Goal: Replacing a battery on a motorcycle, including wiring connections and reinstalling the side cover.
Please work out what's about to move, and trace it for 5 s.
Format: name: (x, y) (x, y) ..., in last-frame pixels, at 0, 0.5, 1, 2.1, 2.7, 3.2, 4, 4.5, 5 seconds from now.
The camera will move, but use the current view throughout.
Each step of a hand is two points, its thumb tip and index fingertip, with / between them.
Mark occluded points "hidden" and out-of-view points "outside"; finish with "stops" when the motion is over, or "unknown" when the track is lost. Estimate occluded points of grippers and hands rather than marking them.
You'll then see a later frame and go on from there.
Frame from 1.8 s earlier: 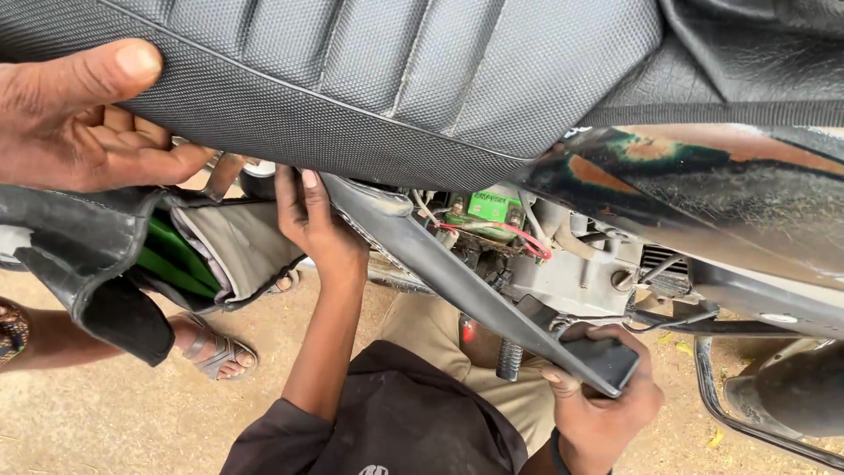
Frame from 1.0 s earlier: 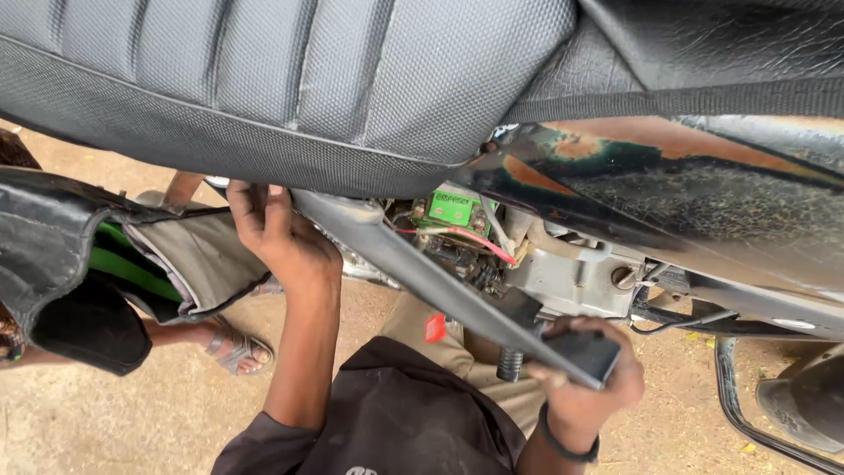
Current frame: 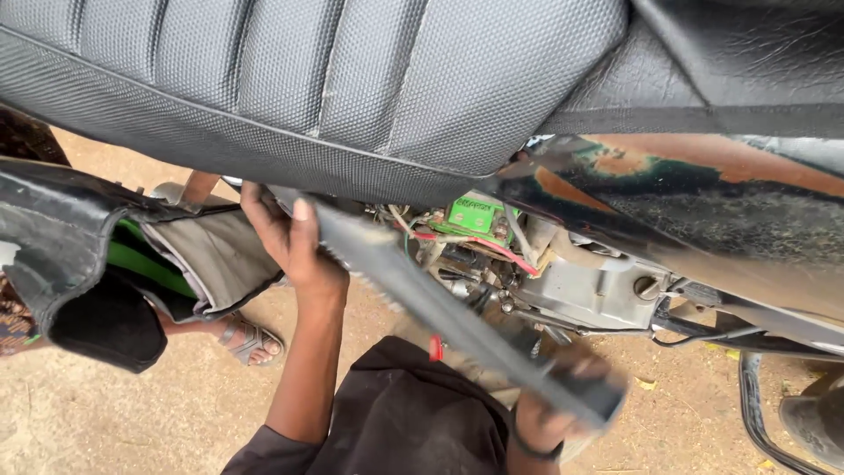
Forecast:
black motorcycle side cover: (429, 301) (435, 319) (449, 286) (435, 265) (422, 264) (430, 260) (435, 290) (452, 273) (430, 253)
left hand: (301, 206)/(263, 161) (293, 200)/(270, 160) (305, 198)/(256, 165) (305, 169)/(239, 153) (287, 176)/(231, 150) (291, 187)/(224, 156) (266, 208)/(249, 190) (289, 217)/(257, 188) (291, 168)/(245, 142)
right hand: (548, 397)/(583, 364) (527, 422)/(574, 382) (591, 378)/(607, 332) (626, 324)/(612, 308) (619, 328)/(618, 304) (608, 320)/(621, 283) (559, 336)/(586, 321) (576, 332)/(616, 310) (575, 322)/(638, 288)

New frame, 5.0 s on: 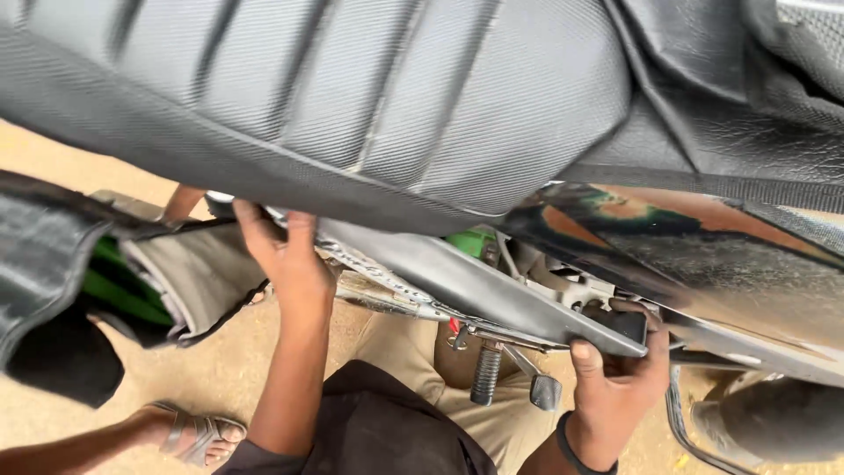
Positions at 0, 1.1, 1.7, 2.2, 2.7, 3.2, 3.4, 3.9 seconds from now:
black motorcycle side cover: (442, 280) (457, 283) (465, 280) (465, 289) (464, 268) (454, 249) (445, 254) (452, 243)
left hand: (306, 199)/(252, 171) (324, 220)/(247, 188) (315, 217)/(264, 190) (287, 235)/(264, 218) (318, 195)/(284, 172) (311, 186)/(281, 169) (307, 194)/(279, 175) (307, 171)/(255, 162)
right hand: (575, 340)/(623, 307) (578, 326)/(605, 311) (582, 318)/(605, 314) (583, 313)/(611, 318) (614, 311)/(653, 290) (598, 282)/(624, 309) (596, 280)/(630, 304) (613, 269)/(608, 306)

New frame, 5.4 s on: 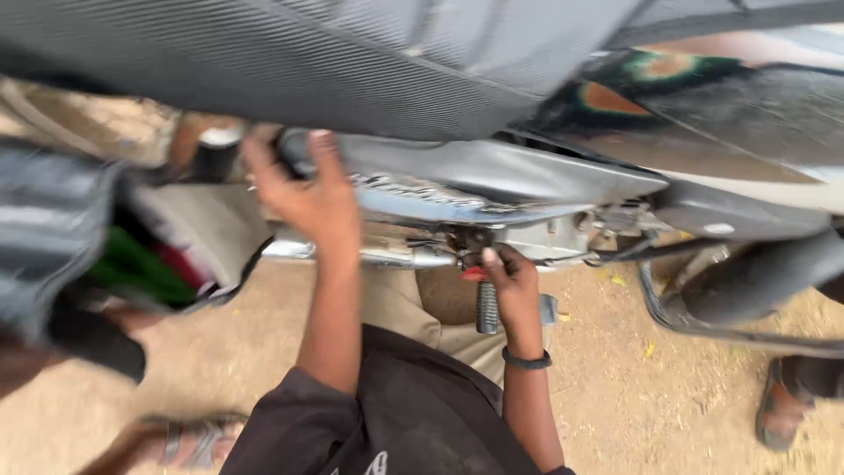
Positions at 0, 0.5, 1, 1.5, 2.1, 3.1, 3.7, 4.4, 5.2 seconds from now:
black motorcycle side cover: (455, 185) (455, 188) (455, 190) (458, 211) (458, 225) (470, 216) (482, 211) (509, 194) (501, 197)
left hand: (326, 127)/(288, 118) (341, 161)/(274, 132) (354, 163)/(281, 127) (346, 162)/(296, 140) (337, 139)/(289, 122) (341, 130)/(312, 110) (388, 145)/(268, 113) (386, 168)/(260, 121) (391, 157)/(291, 106)
right hand: (482, 252)/(479, 253) (637, 189)/(637, 185) (676, 182)/(658, 179) (688, 235)/(677, 205) (600, 272)/(627, 254) (598, 296)/(641, 262) (633, 250)/(665, 241) (615, 214)/(655, 210) (628, 243)/(645, 228)

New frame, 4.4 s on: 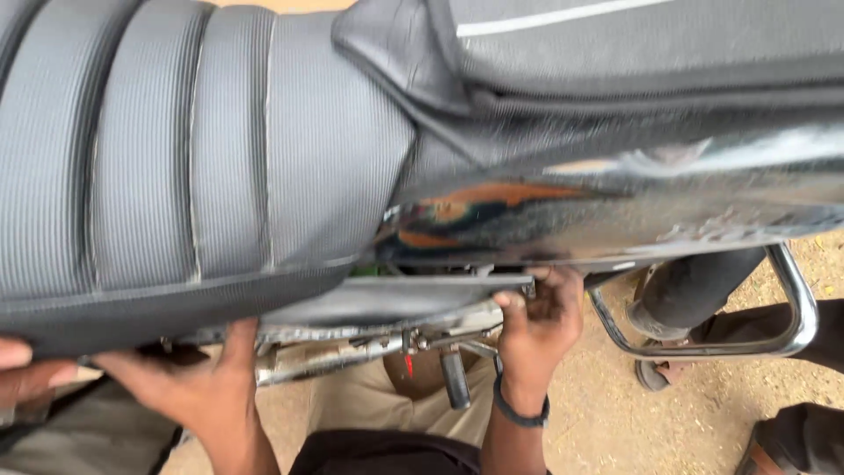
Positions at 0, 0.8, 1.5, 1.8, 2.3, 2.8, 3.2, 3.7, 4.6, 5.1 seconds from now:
black motorcycle side cover: (376, 302) (363, 312) (360, 303) (365, 307) (351, 307) (350, 307) (366, 323) (381, 307) (324, 402) (342, 402)
left hand: (252, 306)/(84, 323) (248, 300)/(122, 292) (219, 292)/(124, 277) (234, 302)/(185, 290) (234, 330)/(159, 321) (210, 335)/(123, 323) (197, 341)/(119, 351) (212, 318)/(190, 319) (163, 321)/(149, 310) (159, 314)/(155, 301)
right hand: (495, 285)/(531, 271) (502, 321)/(522, 295) (511, 299)/(531, 279) (516, 308)/(529, 286) (494, 314)/(511, 291) (492, 287)/(541, 260) (479, 299)/(509, 268) (489, 302)/(537, 270) unknown

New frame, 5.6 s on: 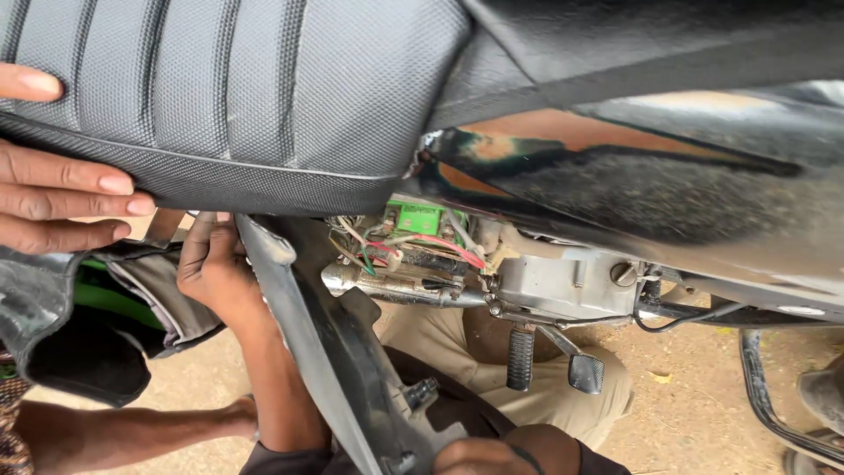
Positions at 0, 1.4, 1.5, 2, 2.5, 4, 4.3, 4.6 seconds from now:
black motorcycle side cover: (346, 356) (409, 260) (412, 256) (405, 253) (400, 260) (404, 239) stops
left hand: (225, 210)/(224, 197) (260, 232)/(274, 195) (256, 224)/(285, 191) (249, 219)/(267, 190) (240, 207)/(270, 178) (241, 194)/(277, 165) (238, 194)/(275, 164) (255, 203)/(280, 168)

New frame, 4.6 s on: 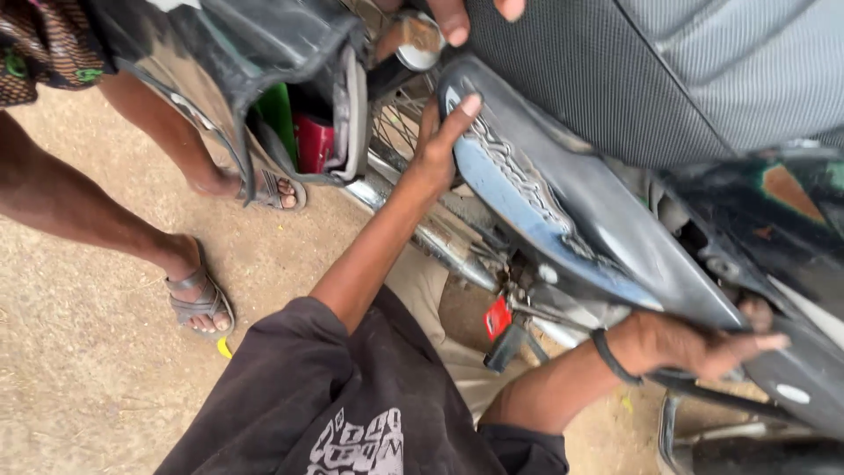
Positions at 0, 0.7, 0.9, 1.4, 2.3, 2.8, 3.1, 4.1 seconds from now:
black motorcycle side cover: (574, 218) (558, 225) (560, 233) (568, 243) (568, 236) (550, 262) (462, 261) (542, 317)
left hand: (471, 101)/(479, 78) (432, 126)/(451, 84) (429, 132)/(452, 96) (432, 109)/(451, 96) (467, 111)/(457, 86) (442, 87)/(454, 68) (388, 66)/(396, 59) outside/(430, 4)
right hand: (782, 347)/(755, 309) (684, 319)/(733, 313) (687, 321)/(751, 316) (684, 332)/(734, 328) (640, 325)/(700, 316) (614, 387)/(637, 365) (552, 404)/(535, 375) (626, 424)/(742, 439)

